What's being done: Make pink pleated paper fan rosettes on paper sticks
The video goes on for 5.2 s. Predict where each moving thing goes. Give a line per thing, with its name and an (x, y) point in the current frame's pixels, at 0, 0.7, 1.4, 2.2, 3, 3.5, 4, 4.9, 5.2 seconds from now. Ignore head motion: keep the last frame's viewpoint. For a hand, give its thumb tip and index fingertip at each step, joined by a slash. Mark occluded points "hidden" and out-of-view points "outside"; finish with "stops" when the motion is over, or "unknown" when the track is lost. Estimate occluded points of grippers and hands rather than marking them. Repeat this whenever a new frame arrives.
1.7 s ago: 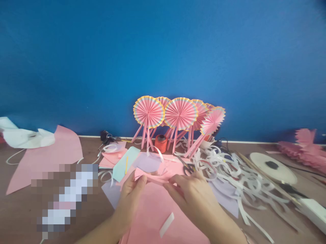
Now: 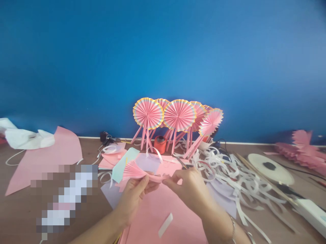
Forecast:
pink pleated paper with striped edges: (154, 178) (164, 165) (163, 170) (137, 145) (149, 158) (156, 171) (145, 155) (144, 152) (140, 149)
curled white paper strip: (158, 154) (158, 154) (158, 154) (158, 154) (171, 153) (174, 175) hidden hidden hidden
left hand: (149, 175)/(155, 175) (165, 157)/(168, 163) (164, 168)/(165, 174) (137, 143)/(137, 144) (150, 156)/(151, 157) (157, 169)/(163, 165) (146, 153)/(148, 151) (145, 150)/(147, 150) (140, 146)/(141, 146)
right hand: (166, 179)/(175, 190) (170, 178)/(168, 182) (166, 169)/(165, 172) (158, 156)/(161, 158) (176, 155)/(181, 160) (177, 184)/(177, 186) (225, 158)/(226, 164) (178, 156)/(170, 153) (148, 149)/(142, 148)

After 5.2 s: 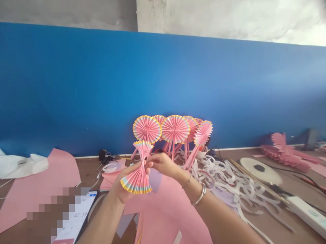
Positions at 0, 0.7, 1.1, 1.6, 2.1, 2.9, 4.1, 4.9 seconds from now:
pink pleated paper with striped edges: (143, 165) (139, 162) (149, 171) (154, 173) (155, 172) (172, 201) (155, 171) (154, 171)
thin red thread: (150, 159) (164, 139) (171, 161) (161, 173) (161, 173) (172, 189) (160, 173) (162, 171)
left hand: (142, 162)/(144, 162) (139, 161)/(140, 160) (148, 168)/(150, 170) (155, 171)/(154, 173) (155, 172)/(157, 174) (169, 201)/(170, 191) (155, 170)/(153, 168) (156, 170)/(153, 168)
right hand: (150, 163)/(144, 163) (186, 128)/(178, 126) (190, 159)/(183, 157) (169, 176)/(166, 180) (175, 180)/(172, 186) (172, 176)/(173, 180) (168, 179)/(160, 170) (170, 172)/(168, 176)

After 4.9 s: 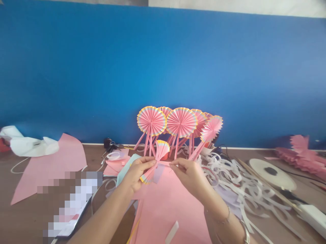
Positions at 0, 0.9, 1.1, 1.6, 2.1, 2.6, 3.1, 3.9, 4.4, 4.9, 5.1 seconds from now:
pink pleated paper with striped edges: (156, 163) (162, 169) (167, 177) (173, 189) (151, 159) (162, 171) (155, 166) (157, 167) (171, 185) (161, 165) (158, 162)
thin red thread: (164, 163) (165, 170) (169, 170) (175, 178) (158, 164) (159, 167) (160, 171) (161, 172) (163, 170) (165, 168) (161, 167)
left hand: (158, 162)/(155, 160) (154, 172)/(161, 168) (157, 177)/(164, 179) (167, 185)/(166, 187) (150, 160)/(144, 157) (153, 173)/(160, 174) (149, 167)/(146, 162) (151, 168)/(152, 168) (164, 183)/(165, 190) (159, 164)/(147, 161) (155, 162)/(146, 161)
right hand: (173, 165)/(170, 169) (172, 168)/(170, 174) (175, 166)/(172, 171) (177, 169)/(178, 172) (168, 169)/(166, 176) (170, 167)/(168, 176) (171, 172)/(173, 185) (171, 171)/(169, 182) (174, 171)/(171, 178) (168, 171)/(168, 176) (167, 171)/(165, 179)

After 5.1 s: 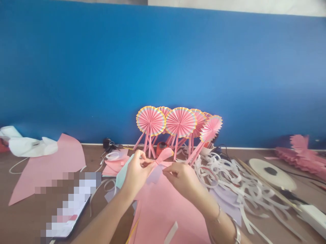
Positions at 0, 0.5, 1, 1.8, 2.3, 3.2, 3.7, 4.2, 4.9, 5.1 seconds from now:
pink pleated paper with striped edges: (156, 162) (158, 164) (159, 165) (160, 169) (168, 181) (155, 161) (155, 162) (162, 170) (169, 182) (159, 164)
thin red thread: (160, 167) (160, 170) (163, 169) (161, 172) (160, 170) (159, 165) (159, 166) (162, 171) (168, 181) (163, 168)
left hand: (154, 162)/(144, 161) (155, 166)/(148, 165) (158, 164)/(145, 161) (154, 170)/(153, 171) (160, 180)/(165, 187) (151, 162)/(144, 162) (149, 164)/(144, 163) (153, 176)/(159, 178) (164, 180)/(152, 173) (158, 164)/(144, 162)
right hand: (166, 172)/(164, 179) (168, 174)/(169, 182) (171, 173)/(174, 183) (169, 173)/(169, 181) (174, 177)/(169, 181) (167, 168)/(166, 179) (170, 169)/(170, 179) (169, 172)/(167, 178) (174, 180)/(175, 182) (168, 171)/(168, 176)

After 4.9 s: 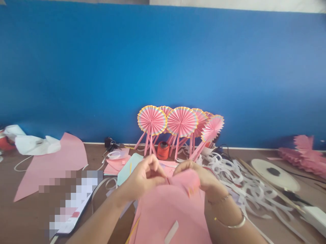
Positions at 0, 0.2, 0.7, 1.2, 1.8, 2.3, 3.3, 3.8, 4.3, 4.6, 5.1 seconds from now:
pink pleated paper with striped edges: (170, 181) (160, 163) (159, 163) (160, 168) (157, 164) (145, 155) (167, 188) (155, 159) (162, 165) (164, 164) (166, 170)
thin red thread: (169, 180) (164, 167) (161, 167) (161, 167) (160, 167) (154, 162) (166, 183) (161, 163) (162, 165) (164, 164) (164, 169)
left hand: (165, 179)/(153, 172) (159, 163)/(145, 161) (154, 165)/(151, 166) (150, 172)/(159, 173) (146, 167)/(153, 168) (136, 160)/(143, 162) (162, 185)/(158, 178) (156, 159)/(147, 154) (163, 165)/(156, 161) (164, 165)/(161, 161) (161, 168)/(159, 174)
right hand: (175, 179)/(176, 181) (168, 170)/(169, 175) (171, 170)/(170, 178) (169, 171)/(168, 178) (167, 167)/(165, 173) (168, 169)/(162, 173) (168, 171)/(169, 176) (168, 166)/(167, 171) (162, 165)/(160, 164) (164, 165)/(169, 173) (167, 168)/(169, 176)

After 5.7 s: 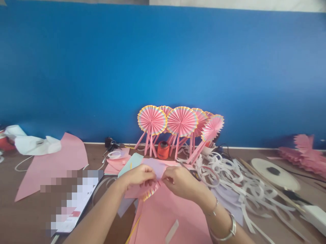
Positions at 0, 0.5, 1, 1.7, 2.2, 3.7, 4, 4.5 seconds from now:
pink pleated paper with striped edges: (157, 183) (163, 183) stops
left hand: (155, 178)/(155, 184) (162, 181)/(160, 185) (166, 181)/(165, 185) (165, 187)/(161, 188) (160, 186)/(156, 185) (161, 186)/(161, 186) (158, 185)/(156, 185) (158, 185)/(161, 185)
right hand: (168, 179)/(163, 185) (168, 184)/(164, 191) (167, 177)/(166, 182) (169, 178)/(167, 181) (172, 183)/(171, 186) (169, 180)/(166, 184) (174, 183)/(170, 188) (169, 177)/(167, 182)

